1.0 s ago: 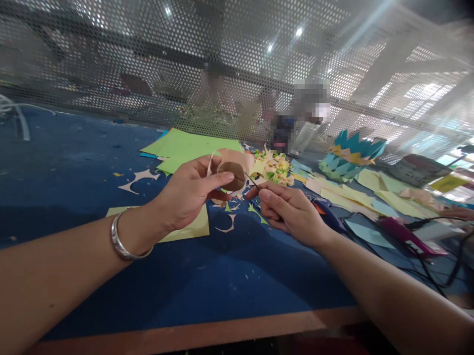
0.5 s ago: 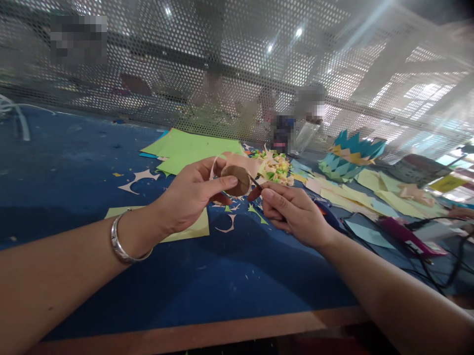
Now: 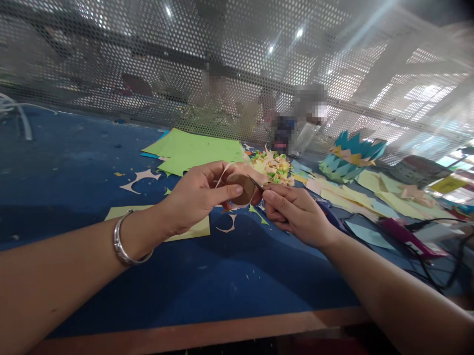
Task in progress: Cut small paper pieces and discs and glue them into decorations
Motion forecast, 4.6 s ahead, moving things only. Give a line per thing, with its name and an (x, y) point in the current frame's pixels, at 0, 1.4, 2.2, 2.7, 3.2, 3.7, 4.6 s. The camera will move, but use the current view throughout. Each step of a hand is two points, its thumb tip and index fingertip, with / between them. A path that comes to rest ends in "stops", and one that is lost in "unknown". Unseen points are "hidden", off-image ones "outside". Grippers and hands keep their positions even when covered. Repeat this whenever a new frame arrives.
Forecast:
small metal scissors: (261, 188) (260, 185) (260, 186) (259, 188) (259, 188) (257, 191) (254, 197)
large brown cardboard disc: (240, 188) (241, 186) (240, 188) (240, 191) (241, 192) (239, 195) (237, 201)
peach paper scrap: (248, 173) (253, 153) (269, 171) (270, 183) (274, 189) (268, 185) hidden
left hand: (249, 190)/(242, 186) (246, 188)/(234, 158) (246, 190)/(240, 160) (247, 192)/(241, 162) (244, 193)/(242, 164) (245, 197)/(244, 168) (242, 203)/(245, 174)
right hand: (263, 191)/(261, 208) (266, 189)/(260, 207) (267, 192)/(263, 210) (267, 195)/(261, 211) (267, 198)/(261, 211) (264, 200)/(256, 212) (260, 204)/(260, 217)

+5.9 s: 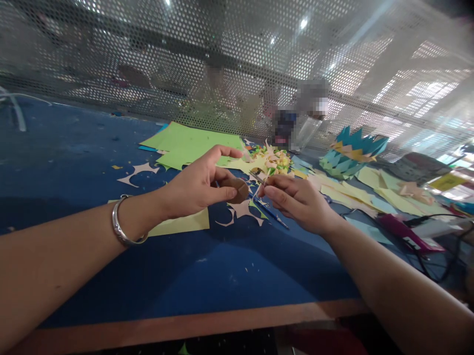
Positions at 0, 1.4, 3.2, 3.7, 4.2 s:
small metal scissors: (261, 186) (266, 176) (262, 179) (263, 180) (248, 190)
large brown cardboard disc: (236, 190) (245, 220) stops
left hand: (241, 192)/(243, 159) (206, 166)/(209, 166) (182, 155)/(171, 155) (188, 157)/(182, 158) (195, 151)/(189, 150)
right hand: (264, 189)/(264, 201) (262, 185)/(268, 190) (259, 187)/(264, 191) (258, 188)/(262, 191) (238, 198)/(247, 199)

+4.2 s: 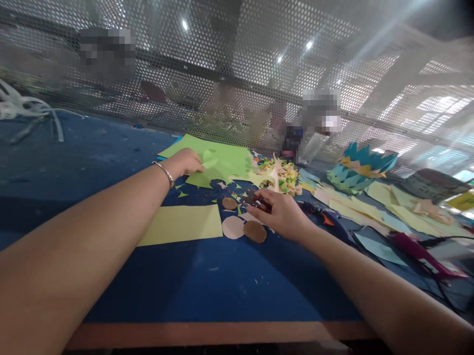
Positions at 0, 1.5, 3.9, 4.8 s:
small metal scissors: (259, 202) (276, 170) (276, 164) (271, 170)
small brown cardboard disc: (229, 203) (265, 170) (258, 167) (259, 171)
green paper sheet with scalloped cuts: (218, 161) (244, 149) (241, 132) (242, 135)
left hand: (209, 163)/(203, 161) (217, 153)/(219, 149) (268, 162)/(264, 165) (268, 170)/(267, 167)
right hand: (249, 209)/(258, 210) (266, 174)/(271, 176) (269, 174)/(272, 170) (266, 181)/(267, 168)

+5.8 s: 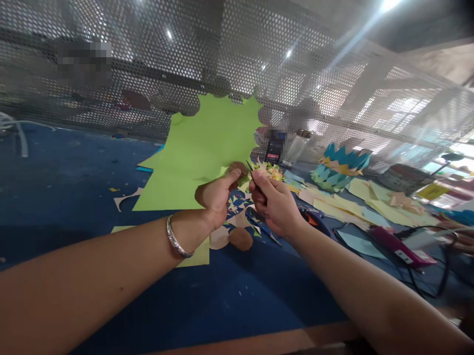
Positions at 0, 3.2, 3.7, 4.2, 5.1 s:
green paper sheet with scalloped cuts: hidden hidden (242, 130) (254, 131) (247, 125)

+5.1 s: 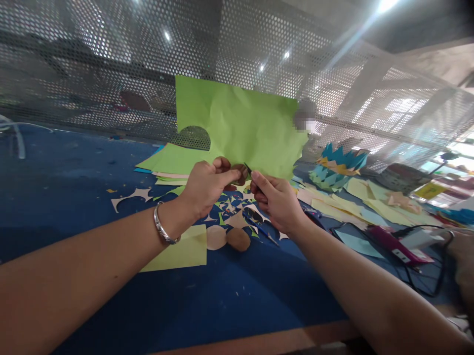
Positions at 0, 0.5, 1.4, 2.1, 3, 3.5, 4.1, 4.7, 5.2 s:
green paper sheet with scalloped cuts: (243, 126) (247, 129) (263, 153) (259, 150) (258, 155) (257, 160) (253, 167) (253, 171) (253, 194)
left hand: (248, 171)/(235, 173) (247, 172)/(237, 172) (243, 172)/(232, 156) (244, 173)/(234, 156) (243, 176)/(236, 156) (242, 178)/(237, 156) (242, 180)/(240, 158) (242, 181)/(240, 157) (244, 186)/(243, 161)

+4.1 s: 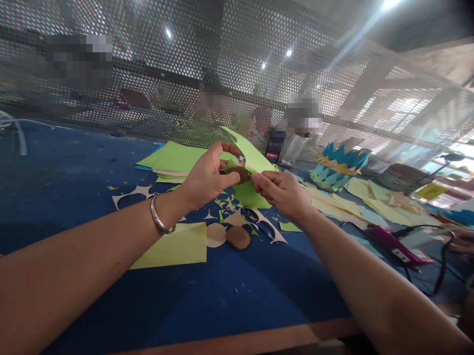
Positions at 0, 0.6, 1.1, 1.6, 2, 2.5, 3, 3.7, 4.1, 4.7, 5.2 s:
small metal scissors: (251, 175) (251, 175) (251, 171) (260, 172) (261, 166) (255, 170) stops
green paper sheet with scalloped cuts: (254, 165) (254, 169) (253, 191) stops
small green paper piece: hidden hidden (234, 170) (240, 172) (245, 163) (246, 161) (248, 162) (250, 163) stops
left hand: (243, 178)/(240, 156) (242, 179)/(241, 155) (244, 184)/(244, 159) (253, 185)/(245, 161) (252, 173)/(248, 174) (251, 173)/(250, 174) (251, 173)/(251, 175) (250, 174)/(248, 178) (249, 175)/(247, 179) (249, 175)/(248, 179) (249, 177)/(251, 179)
right hand: (252, 174)/(262, 195) (252, 175)/(263, 196) (252, 172)/(261, 191) (245, 183)/(253, 185) (259, 166)/(259, 180) (254, 172)/(260, 191) (255, 171)/(262, 191) (255, 171)/(265, 192) stops

